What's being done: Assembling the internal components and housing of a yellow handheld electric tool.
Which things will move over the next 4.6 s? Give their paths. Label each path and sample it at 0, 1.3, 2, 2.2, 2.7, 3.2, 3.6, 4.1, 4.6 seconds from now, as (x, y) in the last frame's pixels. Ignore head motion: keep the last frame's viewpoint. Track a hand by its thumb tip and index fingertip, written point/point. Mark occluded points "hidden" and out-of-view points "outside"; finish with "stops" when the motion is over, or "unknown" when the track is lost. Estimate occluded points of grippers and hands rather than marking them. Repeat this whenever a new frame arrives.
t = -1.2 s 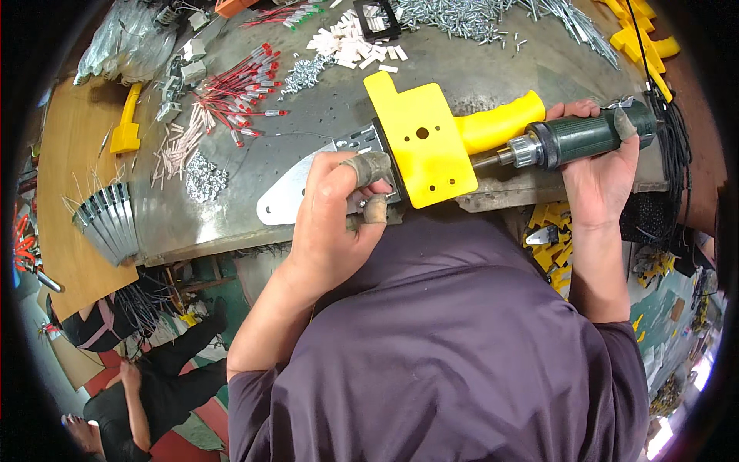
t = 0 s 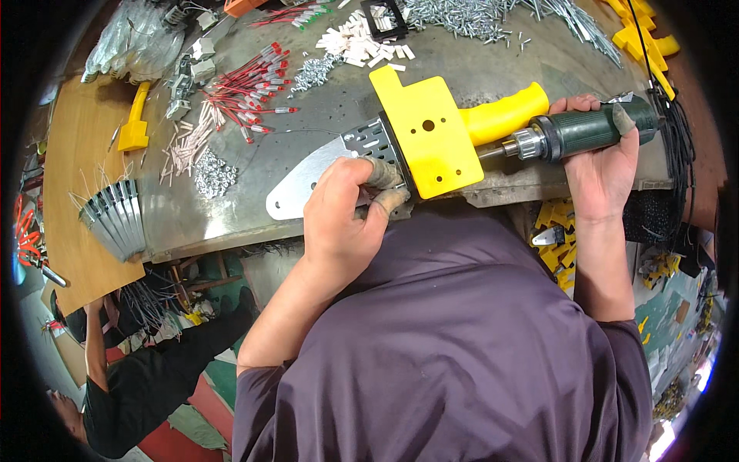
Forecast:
yellow tool housing with metal heating plate: (424, 139) (403, 138) (388, 168) (388, 164) (391, 162) (384, 167) (374, 166) (367, 164) (374, 160)
dark green electric screwdriver: (583, 132) (648, 88) (637, 100) (637, 100) (637, 100) (637, 100) (637, 100) hidden hidden
red-wired indicator light: hidden hidden hidden hidden hidden (388, 97) (405, 124) (378, 116) (351, 109)
left hand: (398, 195)/(376, 178) (355, 195)/(314, 147) (356, 213)/(325, 146) (366, 216)/(326, 140) (370, 220)/(329, 142) (353, 201)/(311, 138) (348, 195)/(304, 135) (344, 187)/(307, 141) (347, 192)/(325, 160)
right hand: (621, 116)/(596, 103) (637, 105)/(652, 96) (674, 110)/(674, 107) (542, 22)/(535, 12) outside (400, 119)/(387, 106) (400, 135)/(382, 121) (383, 110)/(369, 100) (304, 72)/(297, 57)

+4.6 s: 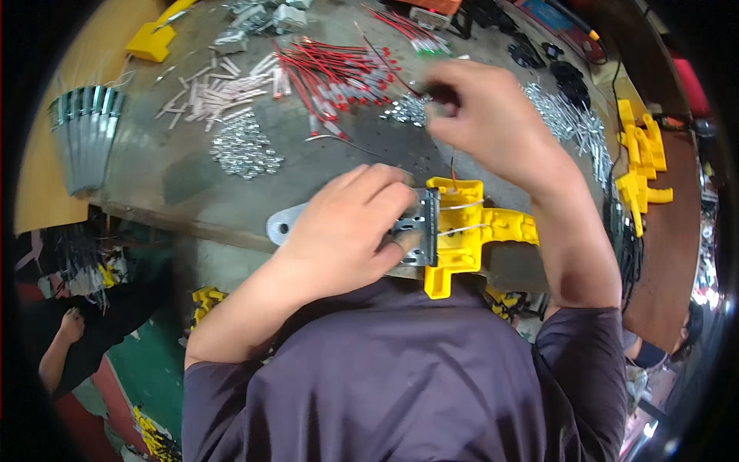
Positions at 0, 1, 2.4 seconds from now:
yellow tool housing with metal heating plate: (453, 229) (462, 235) (473, 240)
red-wired indicator light: (395, 75) (487, 193) hidden
left hand: (403, 240)/(409, 207) (422, 249)/(422, 198) (471, 229)/(461, 148)
right hand: (430, 110)/(429, 89) (493, 199)/(486, 190) (469, 193)/(451, 179)

